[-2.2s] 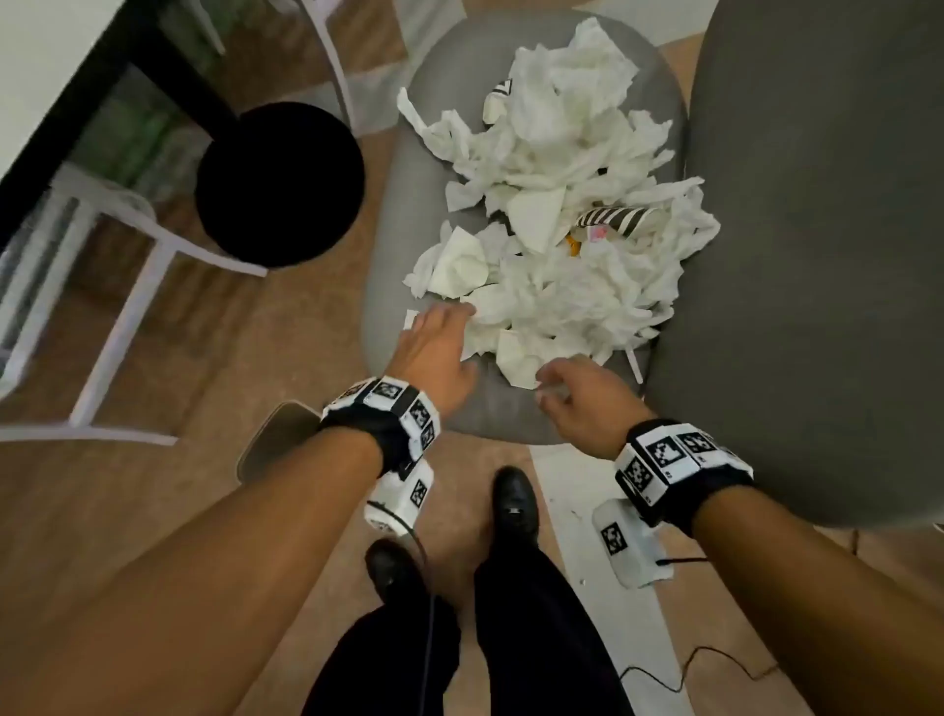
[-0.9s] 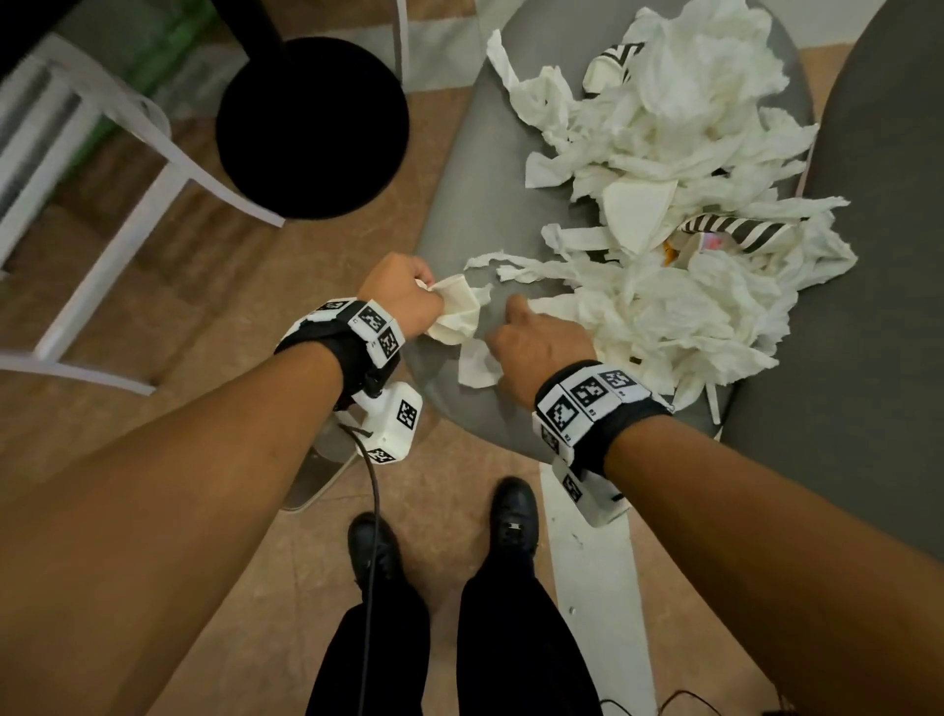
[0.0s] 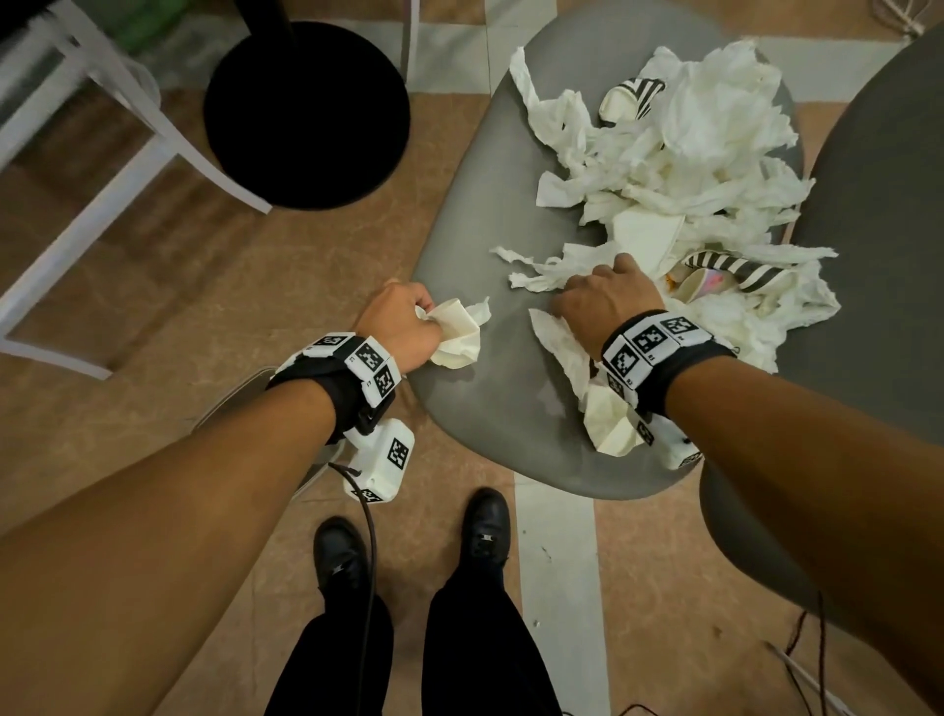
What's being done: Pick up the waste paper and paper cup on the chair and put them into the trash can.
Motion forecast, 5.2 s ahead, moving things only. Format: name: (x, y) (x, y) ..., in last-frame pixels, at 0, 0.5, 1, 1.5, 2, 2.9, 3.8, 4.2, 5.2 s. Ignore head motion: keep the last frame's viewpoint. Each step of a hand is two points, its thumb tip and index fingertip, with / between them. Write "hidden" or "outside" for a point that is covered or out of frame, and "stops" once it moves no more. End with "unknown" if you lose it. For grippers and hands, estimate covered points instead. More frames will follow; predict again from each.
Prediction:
crushed white paper cup: (457, 334) (440, 314) (451, 334) hidden hidden hidden hidden hidden hidden
large bunch of white tissue: (590, 269) (562, 144) (469, 274) (461, 316) (261, 366) (252, 415) (293, 403) (272, 446) (304, 433)
long white tissue strip: hidden hidden hidden (477, 251) (426, 303) (450, 340) stops
left hand: (425, 325)/(436, 318) (417, 316)/(426, 310) (463, 350)/(440, 305) (476, 351)/(480, 322) (290, 413)/(275, 386) (221, 459)/(209, 433) (232, 477)/(224, 454) (233, 480)/(224, 456) (242, 409)/(240, 386)
right hand: (564, 308)/(556, 308) (554, 137)/(552, 152) (473, 282)/(483, 257) (462, 334)/(469, 327) (265, 378)/(265, 365) (252, 415)/(274, 389) (289, 400)/(295, 397) (282, 479)/(282, 440) (428, 411)/(427, 383)

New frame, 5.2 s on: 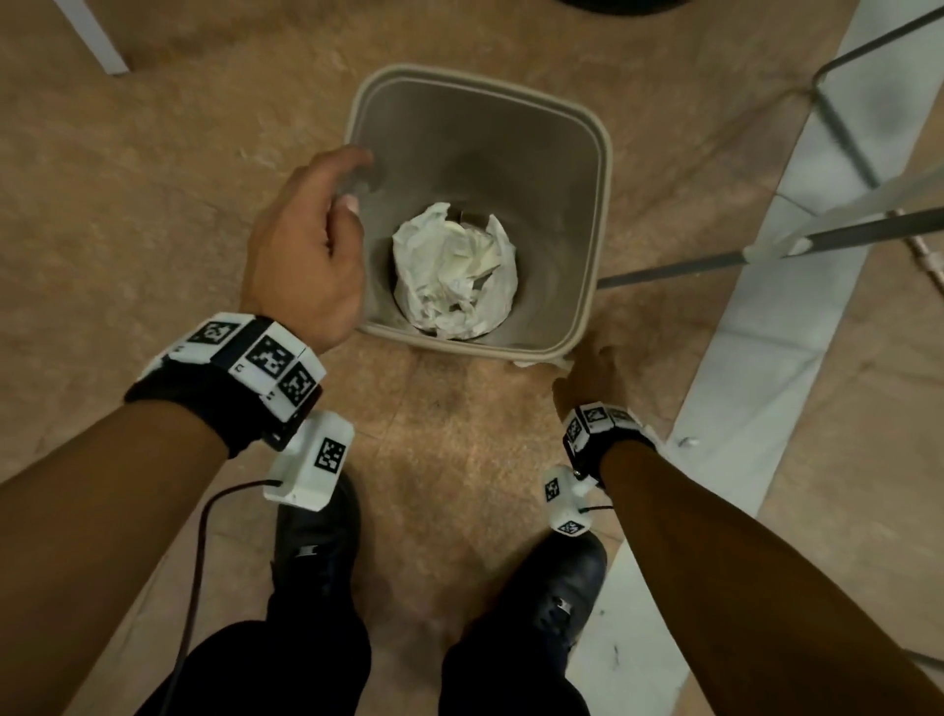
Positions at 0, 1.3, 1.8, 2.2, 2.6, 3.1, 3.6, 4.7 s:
small white tissue scrap: (543, 363) (459, 213) hidden hidden hidden hidden hidden hidden
long white tissue strip: outside outside outside outside outside outside outside (517, 291)
left hand: (344, 197)/(359, 152) (271, 278)/(278, 221) (437, 320)/(433, 260) outside outside outside unknown
right hand: (570, 379)/(585, 338) (485, 246)/(478, 253) (641, 378)/(617, 305) unknown

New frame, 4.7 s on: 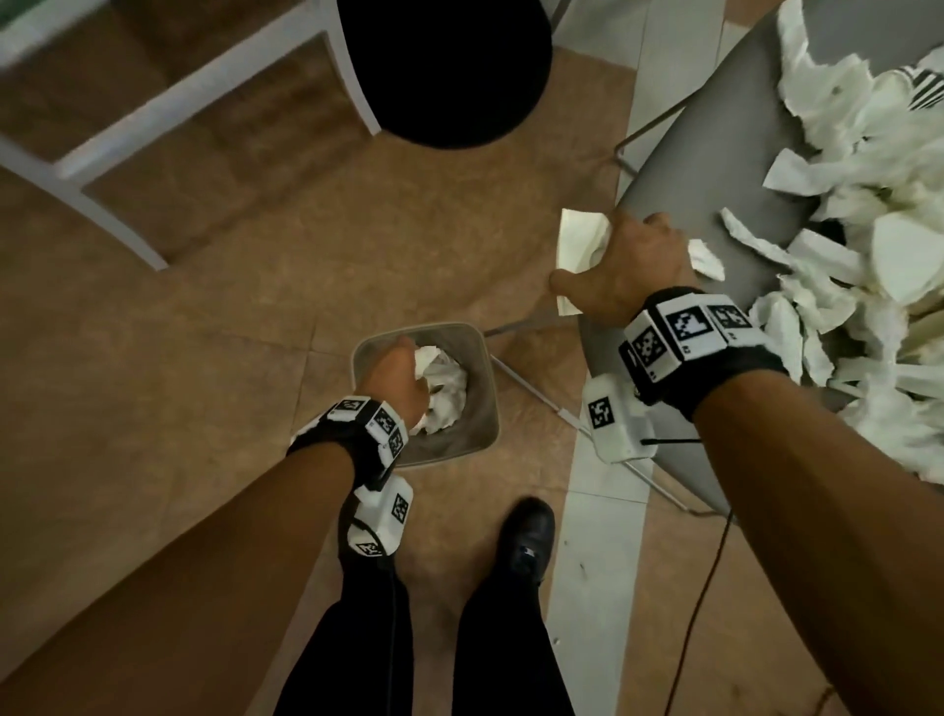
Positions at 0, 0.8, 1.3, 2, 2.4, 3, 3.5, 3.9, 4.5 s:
handful of white tissue scraps: (797, 303) (797, 303) (797, 303) (776, 339) (736, 305) (712, 325) (472, 339) (430, 389) (435, 389)
left hand: (423, 375)/(421, 358) (403, 382)/(397, 353) (759, 342)/(783, 311) (788, 321)/(765, 294) (692, 301)/(701, 292) (704, 280)/(698, 291) (457, 313)/(455, 309) (418, 343)/(420, 400) (411, 355)/(414, 353)
right hand: (546, 271)/(607, 240) (454, 378)/(458, 389) (841, 390)/(820, 372) (836, 410)/(816, 398) (823, 333)/(820, 324) (794, 314)/(770, 309) (538, 324)/(531, 330) (450, 356)/(457, 386) (462, 356)/(448, 365)

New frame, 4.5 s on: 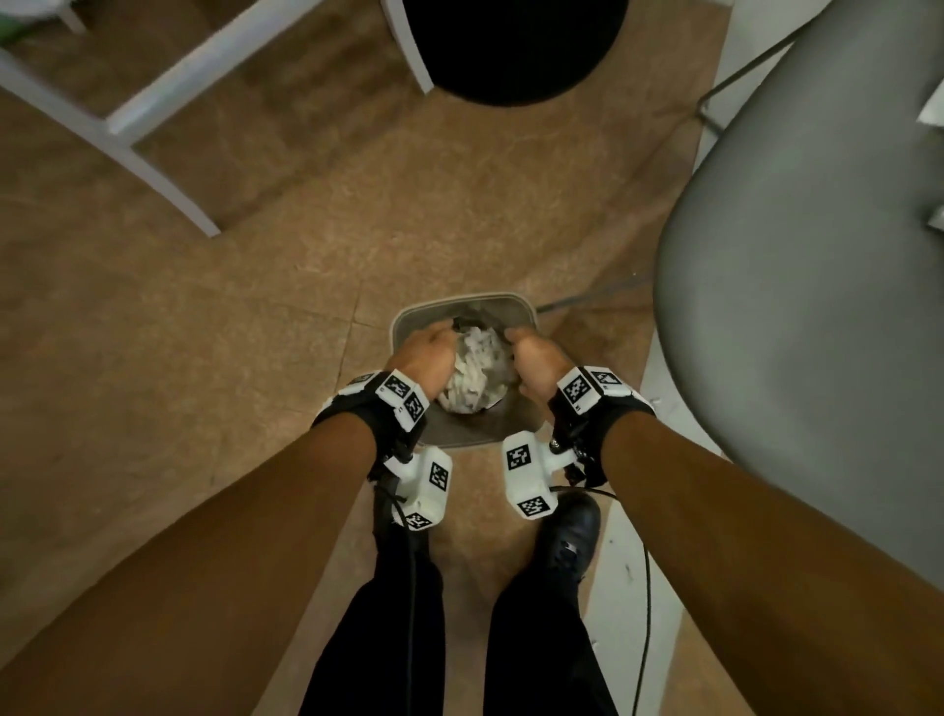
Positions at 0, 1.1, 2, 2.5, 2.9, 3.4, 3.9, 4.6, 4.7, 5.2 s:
torn white tissue piece: hidden hidden outside outside (933, 244) outside outside (830, 290) (767, 282) (567, 336)
crumpled white tissue piece: hidden hidden hidden hidden hidden hidden outside outside outside (668, 271)
flattened white paper cup: outside outside hidden hidden (915, 167) (824, 160) stops
left hand: (451, 329)/(455, 326) outside outside outside/(943, 192) (939, 260)/(899, 247) outside outside (849, 304)/(855, 273) (792, 320)/(780, 293) (593, 352)/(578, 333)
right hand: (507, 331)/(491, 341) outside outside outside outside outside outside outside outside (662, 342)/(676, 298)

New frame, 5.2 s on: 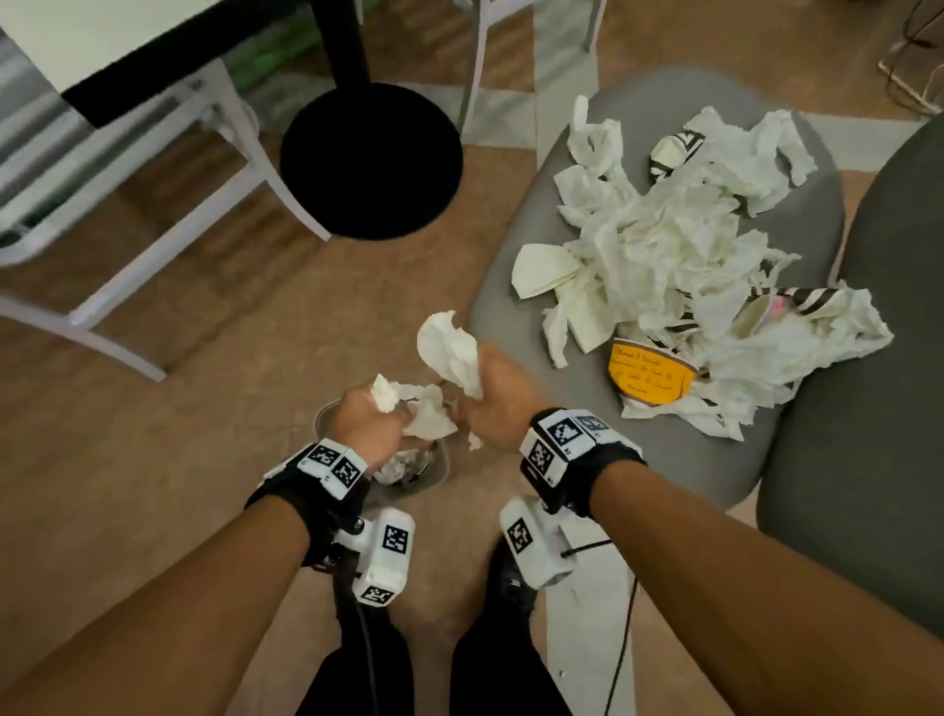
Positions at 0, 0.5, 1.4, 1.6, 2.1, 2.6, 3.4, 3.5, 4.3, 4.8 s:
torn white tissue piece: (409, 403) (313, 445) hidden hidden hidden hidden hidden hidden hidden hidden
crumpled white tissue piece: (450, 353) (402, 406) (381, 429) (382, 434) hidden hidden hidden hidden hidden hidden
orange paper cup: (651, 372) (651, 372) (651, 372) (651, 372) (651, 372) (636, 372) (582, 333) (497, 349) hidden hidden
flattened white paper cup: (543, 270) (543, 270) (543, 270) (543, 270) (543, 270) (557, 242) (457, 267) (401, 296) hidden hidden
white tissue wad: hidden hidden hidden hidden hidden hidden hidden hidden (654, 264) (683, 270)
left hand: (424, 410)/(418, 399) (338, 463)/(335, 455) (354, 411)/(352, 450) (370, 417)/(371, 418) (417, 345)/(427, 329) (576, 291)/(566, 231) (479, 286)/(466, 282) (414, 316)/(400, 309) (511, 304)/(511, 264) (598, 247)/(602, 233)
right hand: (455, 395)/(465, 366) (378, 439)/(386, 434) (402, 415)/(405, 433) (379, 409)/(386, 427) (430, 395)/(420, 398) (637, 395)/(663, 329) (572, 342)/(589, 325) (491, 368)/(503, 336) (572, 341)/(568, 324) (703, 291)/(724, 247)

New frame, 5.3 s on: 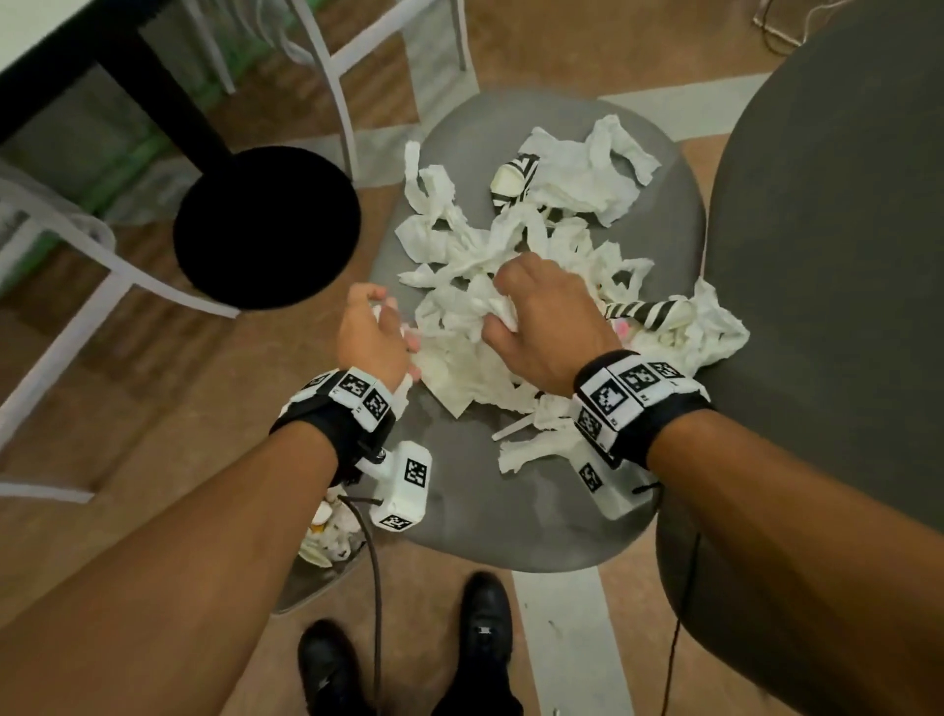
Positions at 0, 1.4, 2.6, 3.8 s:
white tissue wad: (479, 306) (234, 538) hidden hidden
crushed white cup with tissue: (454, 376) (454, 376) (454, 376) (432, 389)
left hand: (386, 299)/(391, 298) (195, 508)/(226, 538) (342, 367)/(357, 350) (425, 397)/(416, 365)
right hand: (487, 313)/(503, 296) (231, 504)/(250, 526) (335, 463)/(319, 466) (498, 366)/(499, 347)

